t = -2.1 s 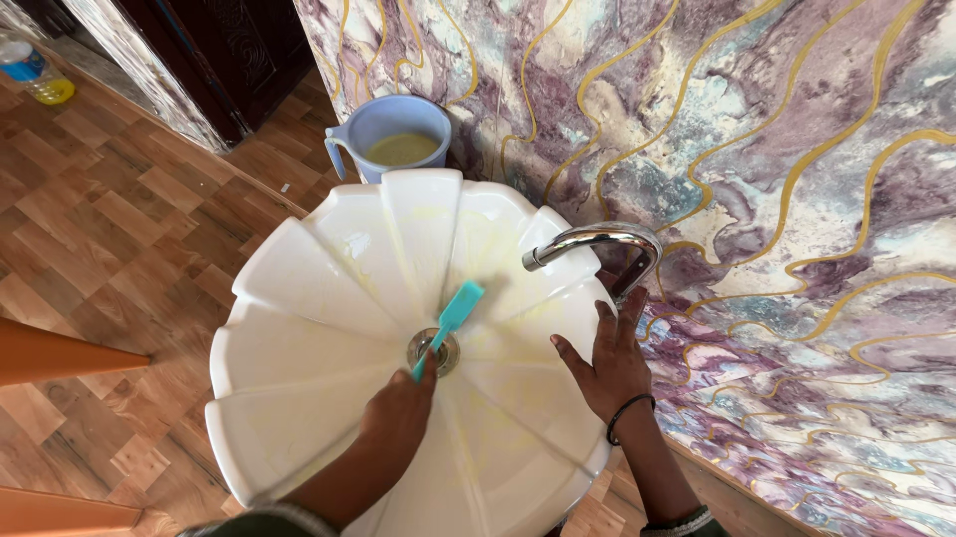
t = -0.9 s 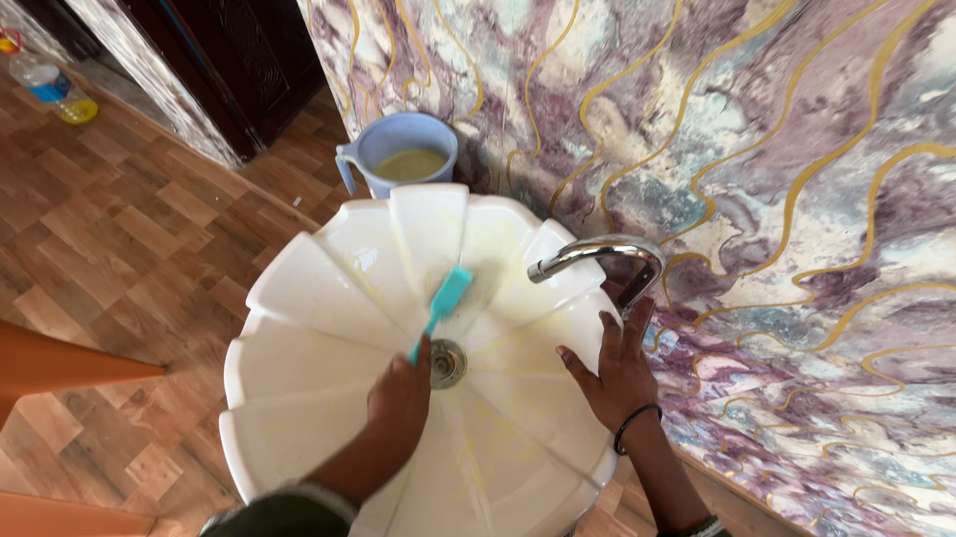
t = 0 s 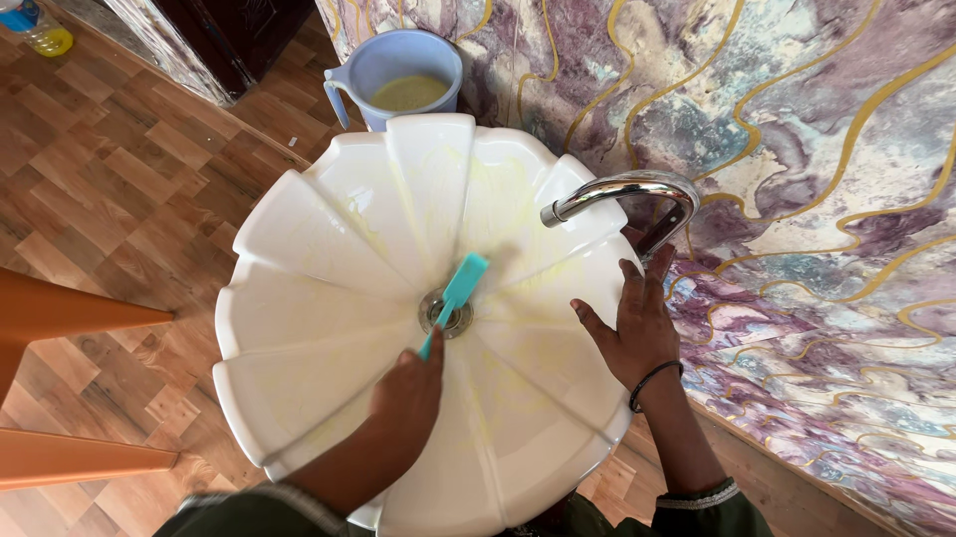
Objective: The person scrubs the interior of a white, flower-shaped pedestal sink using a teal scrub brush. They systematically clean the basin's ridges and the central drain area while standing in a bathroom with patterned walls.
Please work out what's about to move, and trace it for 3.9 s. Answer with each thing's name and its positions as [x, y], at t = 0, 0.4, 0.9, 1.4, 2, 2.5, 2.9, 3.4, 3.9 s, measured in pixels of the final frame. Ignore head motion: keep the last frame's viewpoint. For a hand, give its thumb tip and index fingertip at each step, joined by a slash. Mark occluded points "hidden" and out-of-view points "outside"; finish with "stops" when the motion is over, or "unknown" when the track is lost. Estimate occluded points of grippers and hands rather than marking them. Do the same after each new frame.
teal scrub brush: [447, 307] [495, 247] [520, 278] [535, 301] [516, 333] [517, 354] [545, 348] [539, 357] [524, 366]
left hand: [418, 385]/[428, 327] [459, 323]/[473, 270] [473, 354]/[495, 298] [475, 372]/[503, 317] [449, 401]/[488, 345] [443, 414]/[487, 362] [467, 408]/[514, 357] [476, 419]/[508, 366] [456, 434]/[498, 372]
right hand: [575, 306]/[630, 261] [573, 306]/[629, 258] [603, 288]/[639, 260] [620, 285]/[638, 260] [642, 280]/[638, 256] [638, 280]/[640, 255] [665, 287]/[671, 249] [663, 287]/[679, 246] [673, 289]/[676, 248]

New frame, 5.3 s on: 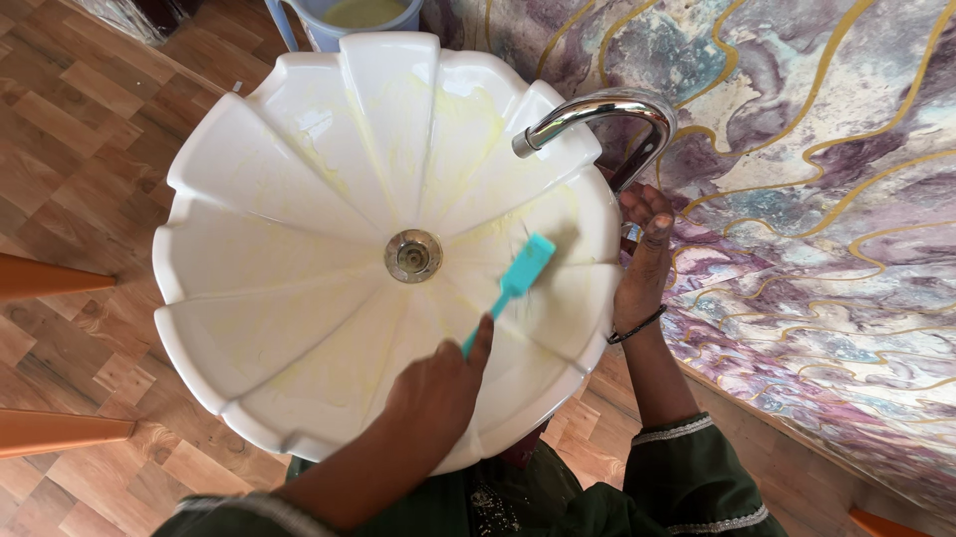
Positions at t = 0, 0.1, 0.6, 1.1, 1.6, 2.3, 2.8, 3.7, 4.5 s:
teal scrub brush: [502, 300] [489, 377] [458, 442] [385, 466] [394, 466] [447, 376] [433, 300] [289, 314] [273, 268]
left hand: [451, 385]/[476, 323] [419, 467]/[451, 405] [379, 527]/[434, 464] outside/[350, 491] outside/[376, 483] [454, 436]/[439, 403] [169, 284]/[139, 283] [111, 284]/[171, 265] [97, 307]/[173, 274]
right hand: [668, 222]/[646, 188] [665, 222]/[644, 185] [663, 219]/[646, 186] [671, 219]/[647, 187] [674, 215]/[648, 187] [434, 381]/[449, 351] [466, 315]/[485, 301] [371, 342]/[357, 323] [342, 308]/[333, 286]

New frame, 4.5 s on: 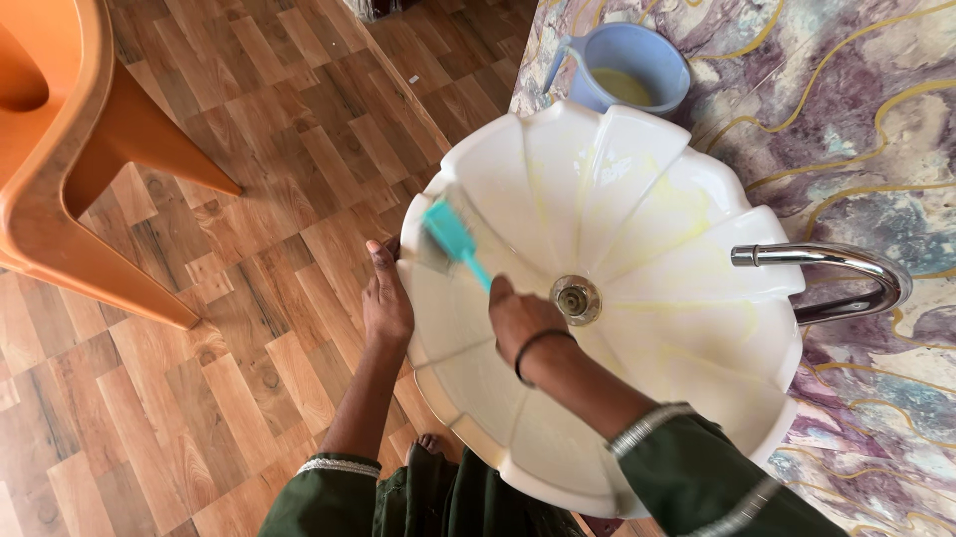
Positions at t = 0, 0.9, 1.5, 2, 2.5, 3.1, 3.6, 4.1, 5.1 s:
teal scrub brush: [476, 268] [498, 336] [556, 202] [544, 207] [568, 217] [567, 236] [544, 253] [537, 286] [542, 285]
left hand: [373, 244]/[405, 239] [430, 184]/[425, 175] [412, 170]/[440, 183] [393, 161]/[441, 183] [408, 165]/[441, 187] [417, 172]/[433, 182] stops
right hand: [514, 326]/[515, 305] [525, 369]/[530, 373] [547, 241]/[558, 241] [533, 255]/[547, 242] [553, 253]/[566, 248] [570, 271]/[576, 270] [554, 308]/[563, 293] [544, 326]/[552, 316] [552, 327]/[564, 310]

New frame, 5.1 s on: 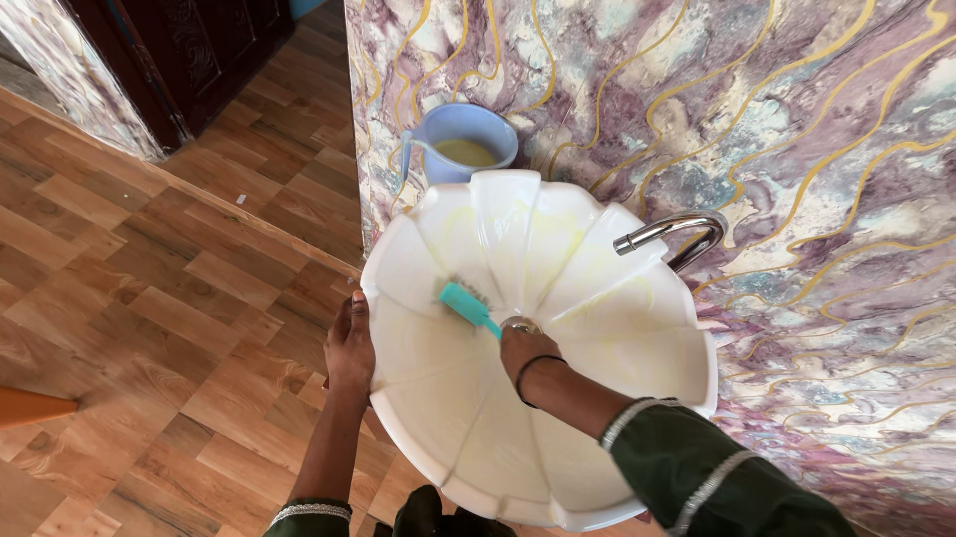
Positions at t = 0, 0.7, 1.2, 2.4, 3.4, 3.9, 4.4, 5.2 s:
teal scrub brush: [491, 327] [492, 268] [492, 275] [471, 293] [467, 301] [470, 286] [485, 259] [496, 282]
right hand: [518, 356]/[519, 338] [507, 301]/[511, 294] [506, 298]/[513, 293] [504, 339]/[503, 314] [497, 349]/[494, 319] [497, 328]/[497, 305] [506, 305]/[508, 285] [512, 322]/[516, 307]

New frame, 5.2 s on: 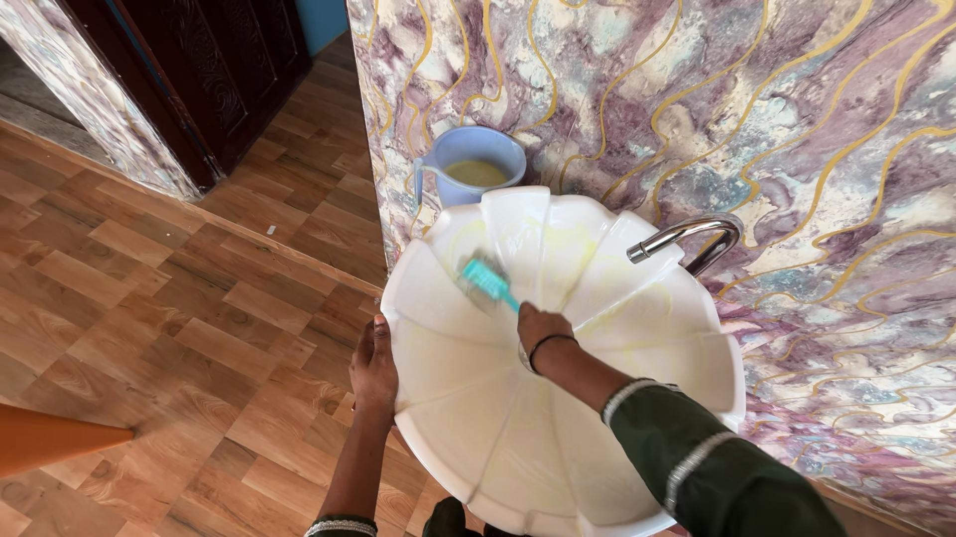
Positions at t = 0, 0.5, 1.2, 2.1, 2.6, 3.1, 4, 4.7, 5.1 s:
teal scrub brush: [511, 301] [509, 294] [502, 272] [551, 264] [510, 262] [553, 255] [540, 306] [575, 273] [584, 313]
right hand: [529, 341]/[532, 325] [525, 322]/[528, 312] [520, 304]/[523, 297] [567, 290]/[574, 279] [535, 289]/[540, 276] [569, 287]/[576, 273] [554, 328]/[557, 317] [588, 318]/[593, 296] [607, 361]/[608, 343]

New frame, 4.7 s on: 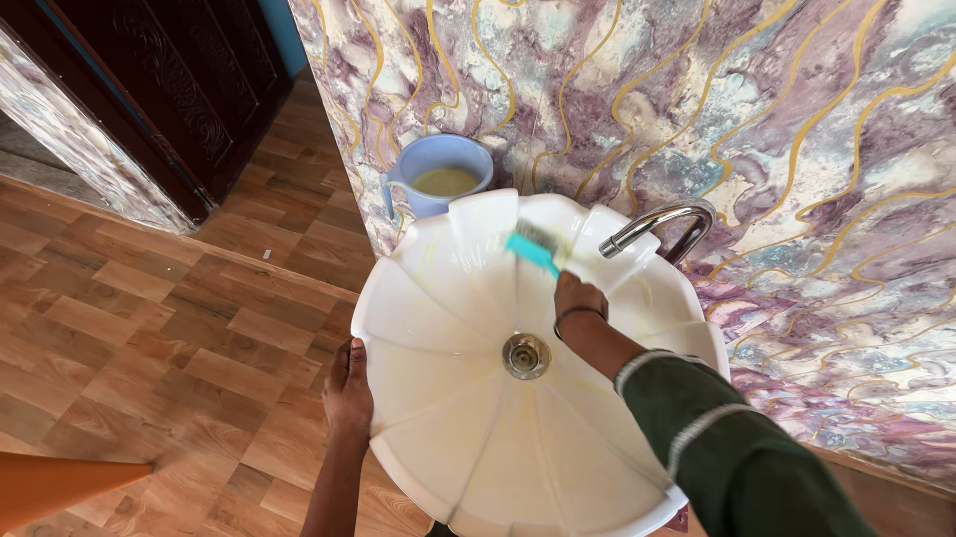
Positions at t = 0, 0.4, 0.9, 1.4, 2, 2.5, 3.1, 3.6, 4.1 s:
teal scrub brush: [554, 272] [567, 310] [577, 294] [566, 286] [512, 278] [477, 292] [462, 300] [471, 304] [490, 299]
right hand: [571, 315]/[575, 293] [594, 357]/[594, 339] [592, 344]/[596, 311] [582, 324]/[584, 306] [527, 315]/[530, 302] [495, 310]/[499, 310] [491, 334]/[490, 321] [504, 339]/[500, 322] [513, 329]/[516, 318]

